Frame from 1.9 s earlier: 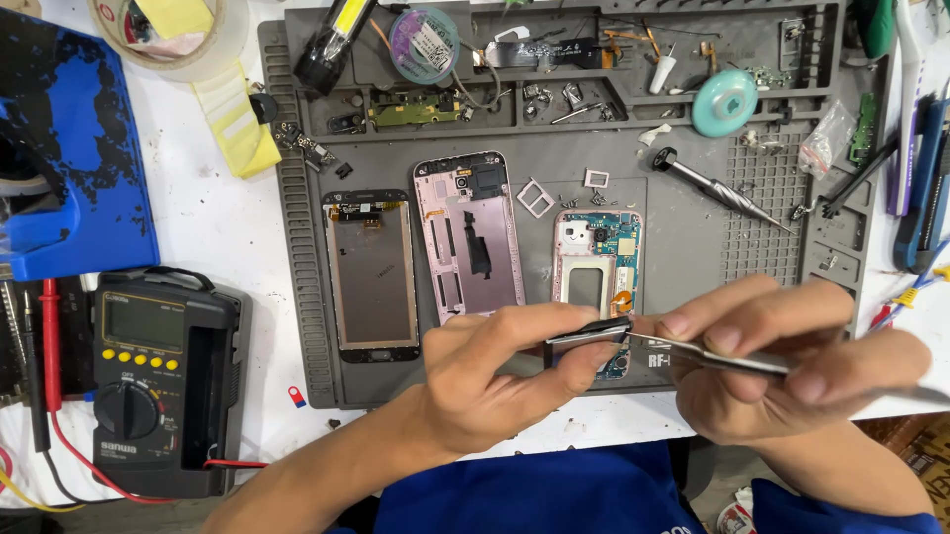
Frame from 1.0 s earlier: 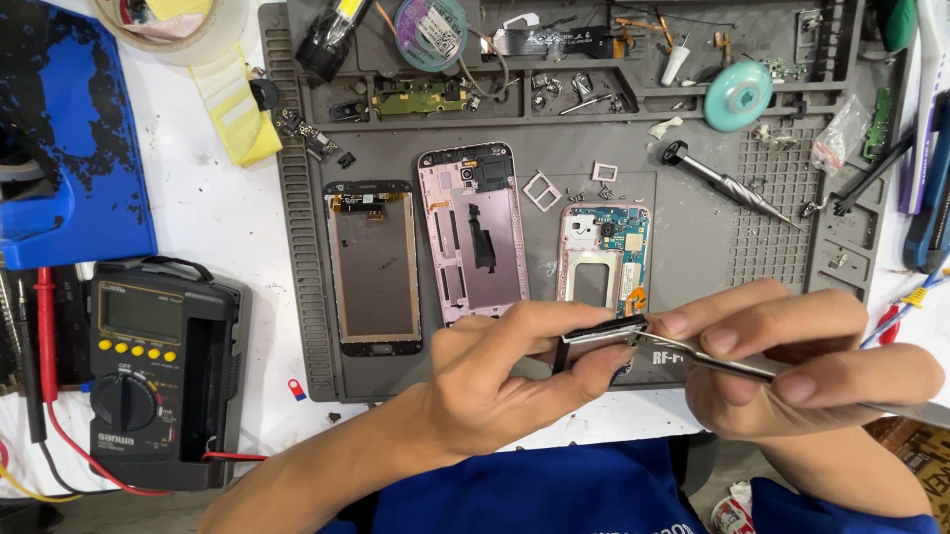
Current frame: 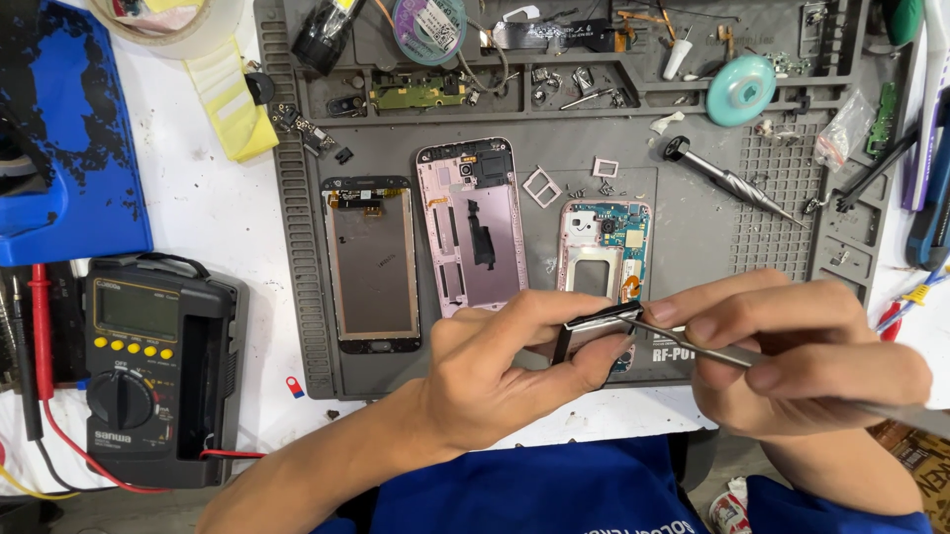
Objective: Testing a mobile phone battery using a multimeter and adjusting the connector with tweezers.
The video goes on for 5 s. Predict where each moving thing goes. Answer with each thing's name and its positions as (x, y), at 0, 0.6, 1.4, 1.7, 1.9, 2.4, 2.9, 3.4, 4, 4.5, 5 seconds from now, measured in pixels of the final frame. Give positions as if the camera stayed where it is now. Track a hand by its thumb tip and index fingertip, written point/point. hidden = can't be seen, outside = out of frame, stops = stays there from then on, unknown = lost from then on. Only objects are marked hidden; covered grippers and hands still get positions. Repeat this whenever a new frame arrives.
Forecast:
Samsung phone battery: (594, 332) (597, 334) (581, 311) (570, 320) (584, 311) (584, 318) (591, 321) (567, 319) (577, 303) (585, 322) (584, 323)
metal tweezers: (764, 365) (763, 360) (748, 291) (717, 263) (731, 263) (742, 269) (729, 255) (757, 273) (802, 327) (778, 338) (774, 329)
left hand: (617, 336)/(593, 307) (581, 307)/(592, 295) (542, 275)/(533, 299) (523, 241)/(543, 290) (552, 277)/(556, 268) (559, 281)/(553, 280) (527, 291)/(556, 263) (566, 288)/(563, 293) (608, 308)/(580, 286) (622, 326)/(594, 299) (620, 325)/(594, 303)
right hand: (709, 366)/(781, 377) (702, 366)/(767, 373) (597, 335)/(718, 309) (594, 332)/(699, 286) (601, 328)/(712, 284) (604, 336)/(714, 289) (615, 326)/(713, 274) (788, 285)/(759, 283) (863, 370)/(876, 320) (813, 375)/(834, 332) (798, 358)/(828, 325)

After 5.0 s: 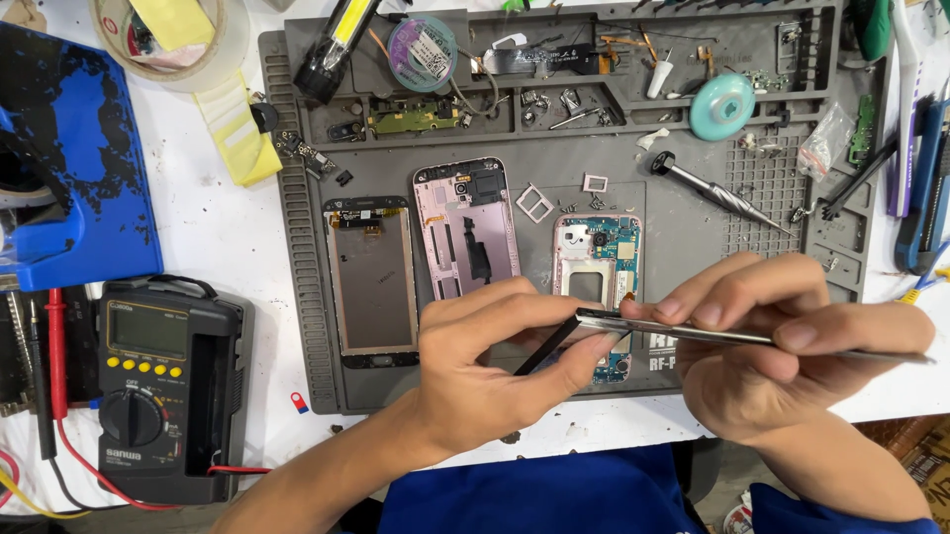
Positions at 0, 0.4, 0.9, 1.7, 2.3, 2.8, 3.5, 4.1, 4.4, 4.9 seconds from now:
Samsung phone battery: (572, 335) (589, 349) (580, 348) (574, 354) (572, 359) (569, 358) (565, 366) (572, 363) (572, 366) (566, 369)
metal tweezers: (750, 338) (748, 327) (735, 332) (741, 334) (730, 343) (736, 336) (723, 349) (721, 291) (721, 287) (726, 332)
left hand: (607, 336)/(581, 316) (585, 317)/(590, 296) (573, 314)/(561, 322) (570, 305)/(563, 321) (571, 306)/(560, 326) (567, 304)/(560, 320) (567, 303)/(552, 334) (580, 305)/(565, 331) (581, 306)/(564, 333) (575, 304)/(557, 335)
right hand: (771, 366)/(802, 333) (760, 350)/(794, 317) (737, 354)/(771, 326) (750, 355)/(784, 326) (714, 364)/(768, 343) (720, 351)/(771, 338) (709, 375)/(756, 356) (721, 310)/(739, 281) (725, 310)/(742, 278) (724, 359)/(754, 333)

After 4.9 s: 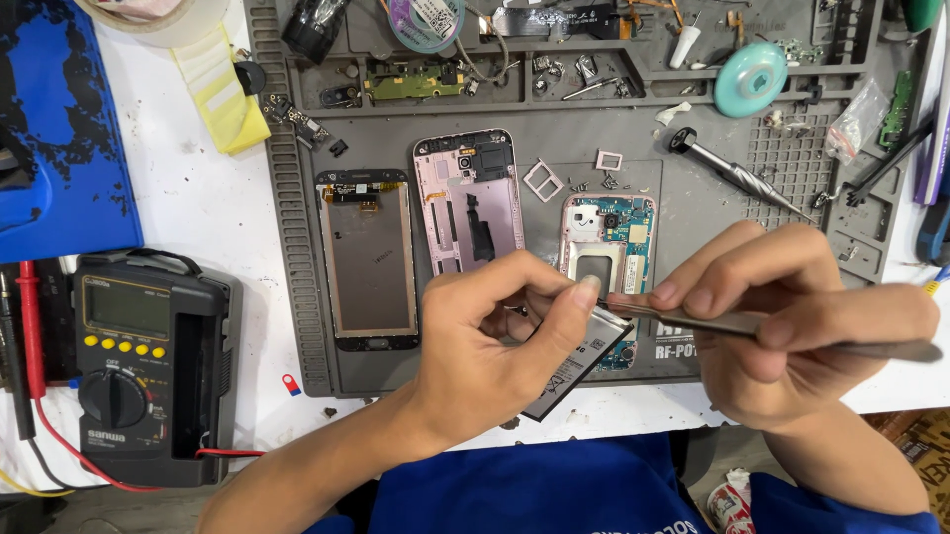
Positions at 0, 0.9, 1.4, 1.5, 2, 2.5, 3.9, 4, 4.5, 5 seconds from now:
Samsung phone battery: (579, 360) (594, 357) (593, 369) (596, 371) (590, 342) (552, 332) (554, 337) (555, 338) (538, 355) (539, 343)
metal tweezers: (760, 326) (710, 242) (695, 244) (698, 245) (765, 275) (709, 352) (810, 308) (808, 292) (838, 296) (819, 262)
left hand: (592, 291)/(570, 323) (603, 303)/(582, 328) (610, 312)/(588, 333) (610, 314)/(592, 335) (588, 297)/(562, 330) (583, 292)/(567, 320) (557, 278)/(538, 315) (558, 277)/(542, 313) (545, 286)/(533, 321) (545, 282)/(541, 308)
right hand: (758, 356)/(790, 327) (720, 227)/(722, 216) (712, 226)/(703, 221) (717, 232)/(704, 225) (808, 265)/(811, 254) (611, 303)/(614, 298) (781, 299)/(793, 291) (786, 287)/(794, 279) (759, 232)/(769, 261) (769, 174)/(748, 167)

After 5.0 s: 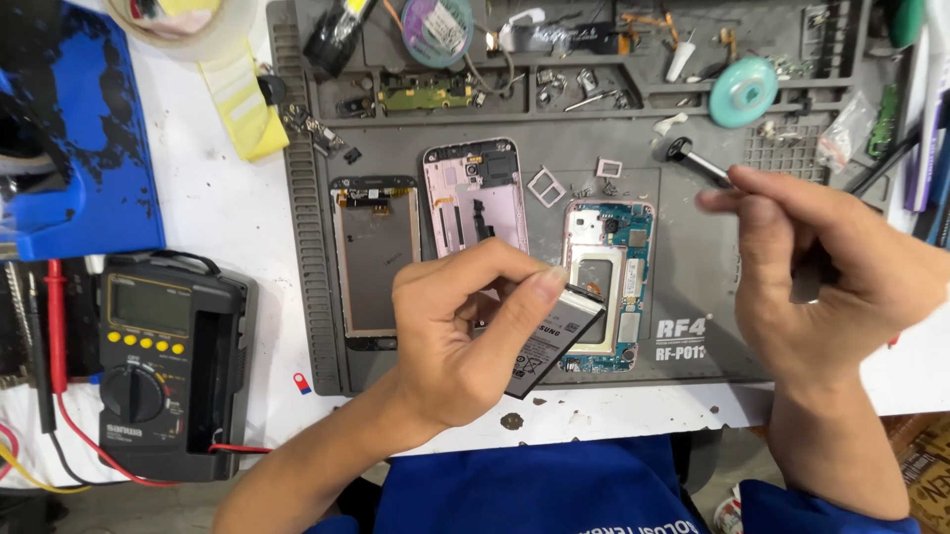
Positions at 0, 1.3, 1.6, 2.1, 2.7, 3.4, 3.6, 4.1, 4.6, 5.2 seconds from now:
Samsung phone battery: (548, 338) (618, 345) (620, 345) (607, 337) (621, 351) (633, 360) (626, 354) (631, 362) (642, 364) (641, 353)
metal tweezers: (812, 264) (689, 343) (698, 351) (659, 355) (689, 346) (708, 350) (695, 358) (702, 356) (742, 352) (733, 342)
left hand: (553, 280)/(549, 306) (578, 313)/(592, 304) (586, 318)/(588, 302) (566, 325)/(565, 306) (564, 327)/(569, 314) (578, 321)/(583, 311) (575, 352)/(575, 316) (581, 340)/(576, 321) (614, 368)/(603, 306) (620, 349)/(602, 314)
right hand: (763, 182)/(744, 175) (607, 334)/(589, 320) (612, 342)/(602, 332) (598, 337)/(626, 346) (602, 328)/(677, 357) (616, 343)/(691, 367) (606, 344)/(683, 366) (607, 345)/(688, 370) (639, 371)/(613, 332) (636, 338)/(627, 309)

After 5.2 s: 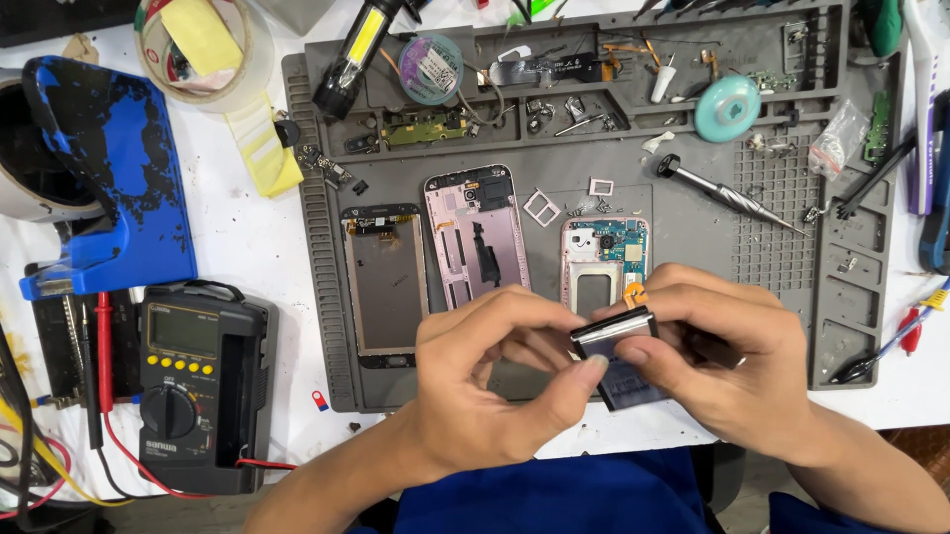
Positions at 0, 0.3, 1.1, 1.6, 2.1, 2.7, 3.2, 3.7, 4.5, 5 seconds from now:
Samsung phone battery: (623, 360) (614, 373) (588, 347) (590, 354) (585, 346) (586, 359) (591, 359) (608, 352) (573, 368) (567, 355)
metal tweezers: (715, 349) (710, 353) (709, 344) (714, 346) (682, 369) (710, 365) (711, 348) (730, 338) (795, 267) (717, 351)
left hand: (597, 357)/(580, 324) (575, 330)/(572, 331) (549, 318)/(554, 333) (508, 310)/(570, 335) (562, 340)/(560, 346) (577, 337)/(569, 342) (571, 327)/(573, 334) (583, 352)/(575, 335) (575, 336)/(572, 315) (567, 324)/(559, 303)
right hand: (622, 347)/(614, 319) (606, 359)/(621, 351) (601, 360)/(617, 335) (608, 357)/(611, 331) (571, 374)/(585, 338) (590, 366)/(606, 342) (594, 359)/(602, 336) (629, 368)/(653, 341) (842, 271)/(792, 254) (678, 343)/(688, 312)

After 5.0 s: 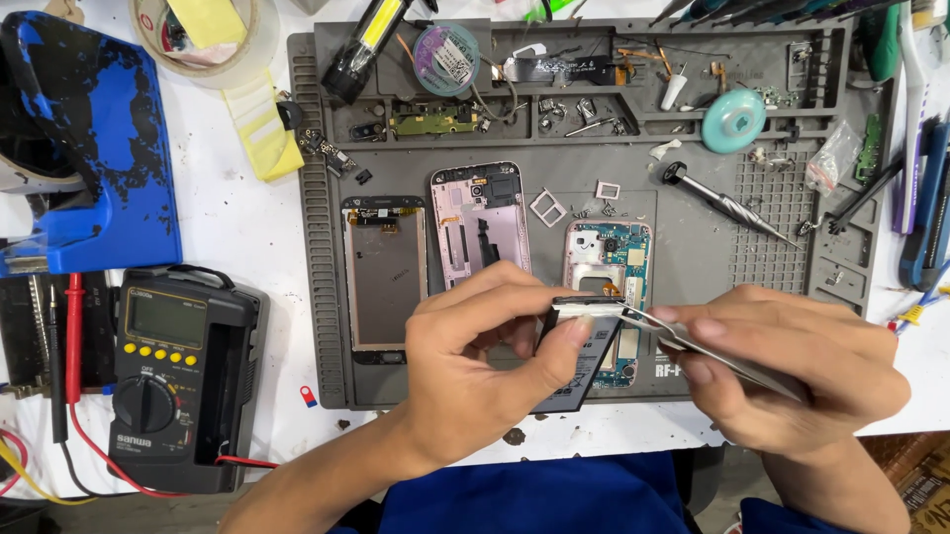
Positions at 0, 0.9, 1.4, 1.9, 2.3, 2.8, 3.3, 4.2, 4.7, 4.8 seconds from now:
Samsung phone battery: (582, 357) (581, 361) (581, 359) (578, 362) (574, 365) (571, 364) (561, 366) (546, 375) stops
metal tweezers: (727, 357) (709, 368) (691, 358) (633, 327) (621, 320) (619, 320) (626, 313) (636, 332) (660, 322) (660, 318)
left hand: (583, 326)/(575, 305) (580, 322)/(583, 292) (580, 323)/(581, 289) (579, 324)/(584, 286) (577, 328)/(585, 289) (577, 326)/(585, 291) (569, 329)/(577, 326) (561, 351)/(577, 343) stops
right hand: (688, 349)/(699, 318) (648, 352)/(668, 326) (645, 342)/(659, 327) (634, 346)/(654, 328) (631, 342)/(651, 331) (626, 336)/(643, 323) (655, 335)/(658, 291) (639, 356)/(658, 309) (650, 312)/(626, 318) (652, 312)/(621, 308)

